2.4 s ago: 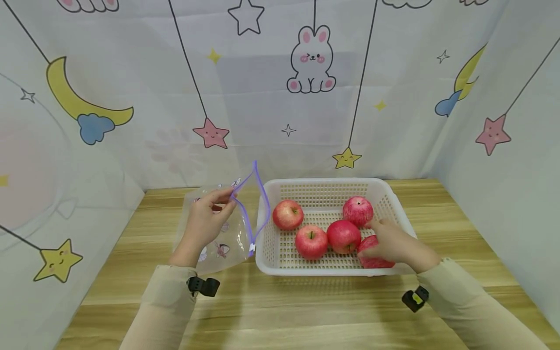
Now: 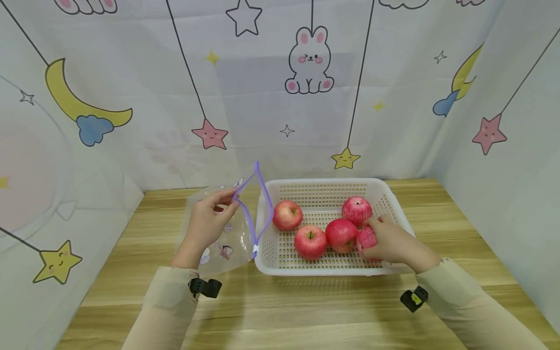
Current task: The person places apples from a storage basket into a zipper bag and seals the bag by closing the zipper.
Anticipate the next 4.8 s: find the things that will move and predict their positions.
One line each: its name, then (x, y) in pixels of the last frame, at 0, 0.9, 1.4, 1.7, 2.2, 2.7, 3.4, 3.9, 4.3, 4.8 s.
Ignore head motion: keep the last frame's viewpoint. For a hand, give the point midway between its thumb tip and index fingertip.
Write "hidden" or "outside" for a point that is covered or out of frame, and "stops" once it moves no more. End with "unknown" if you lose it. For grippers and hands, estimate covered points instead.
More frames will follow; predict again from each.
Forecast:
pink-red striped apple: (371, 242) (364, 232) (358, 229) (356, 226) (349, 224) (339, 222) (326, 221) (312, 221) (301, 216) (291, 211)
left hand: (234, 197) (237, 197) (239, 197) (240, 197) (240, 197) (241, 197) (242, 196) stops
right hand: (356, 237) (349, 224) (345, 222) (343, 220) (335, 219) (327, 218) (312, 219) (300, 218) (292, 212) (282, 209)

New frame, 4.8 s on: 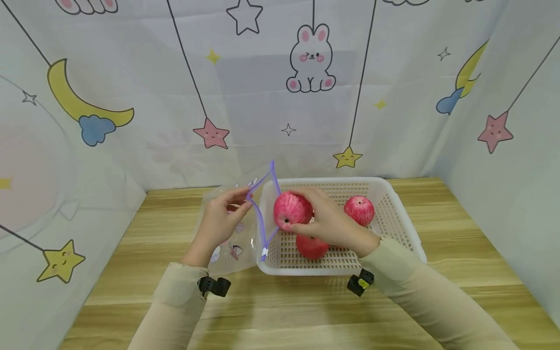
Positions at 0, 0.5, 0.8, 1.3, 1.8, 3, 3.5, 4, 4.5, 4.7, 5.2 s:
pink-red striped apple: (292, 211) (287, 210) (283, 211) (271, 208) (254, 209) (231, 223) hidden hidden hidden hidden hidden
left hand: (247, 196) (247, 196) (246, 195) (244, 194) (239, 193) (237, 189) (236, 186) stops
right hand: (283, 209) (277, 207) (273, 208) (260, 207) (255, 198) (288, 202) (301, 206) (307, 223) (309, 226) (312, 227) (320, 227)

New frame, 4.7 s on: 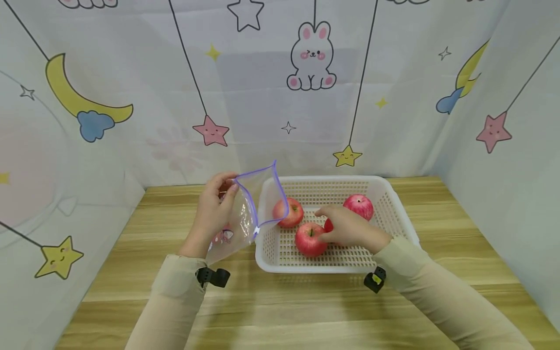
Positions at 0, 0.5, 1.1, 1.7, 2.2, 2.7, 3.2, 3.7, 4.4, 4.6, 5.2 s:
right hand: (311, 226) (319, 225) (325, 223) (327, 225) (328, 227) (331, 230) (332, 234) (333, 234) (331, 231) stops

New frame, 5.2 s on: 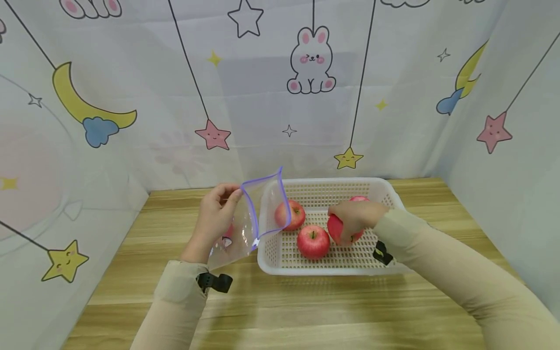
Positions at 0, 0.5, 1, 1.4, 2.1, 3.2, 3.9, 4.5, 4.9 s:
deep red apple: (344, 227) (339, 226) (337, 224) (335, 224) (331, 221) (319, 210) (309, 207) (301, 203) (297, 204)
right hand: (331, 230) (325, 228) (324, 227) (322, 226) (318, 221) (309, 211) (301, 208) (293, 203) (288, 203)

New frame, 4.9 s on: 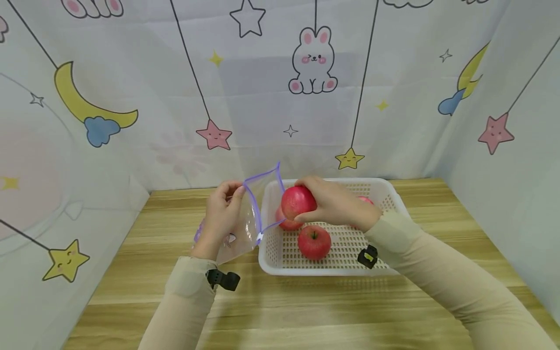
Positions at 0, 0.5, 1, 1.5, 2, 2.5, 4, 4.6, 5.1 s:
clear zipper bag with purple seal: (242, 219) (238, 220) (233, 222) stops
deep red apple: (298, 204) (289, 204) (276, 209) (265, 213) (261, 212) (215, 244) (189, 250) stops
right hand: (290, 203) (279, 204) (268, 208) (256, 212) (252, 209) (256, 207) (280, 212) (290, 221) (294, 226)

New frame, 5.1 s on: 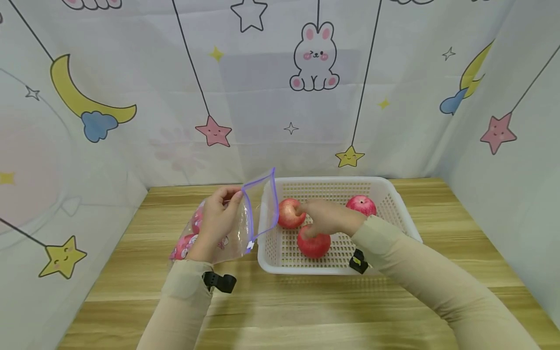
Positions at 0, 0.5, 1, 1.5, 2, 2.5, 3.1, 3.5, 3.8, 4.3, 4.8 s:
right hand: (294, 225) (297, 232) (299, 237) (301, 240) (303, 242) (302, 242) (302, 238) (302, 231) stops

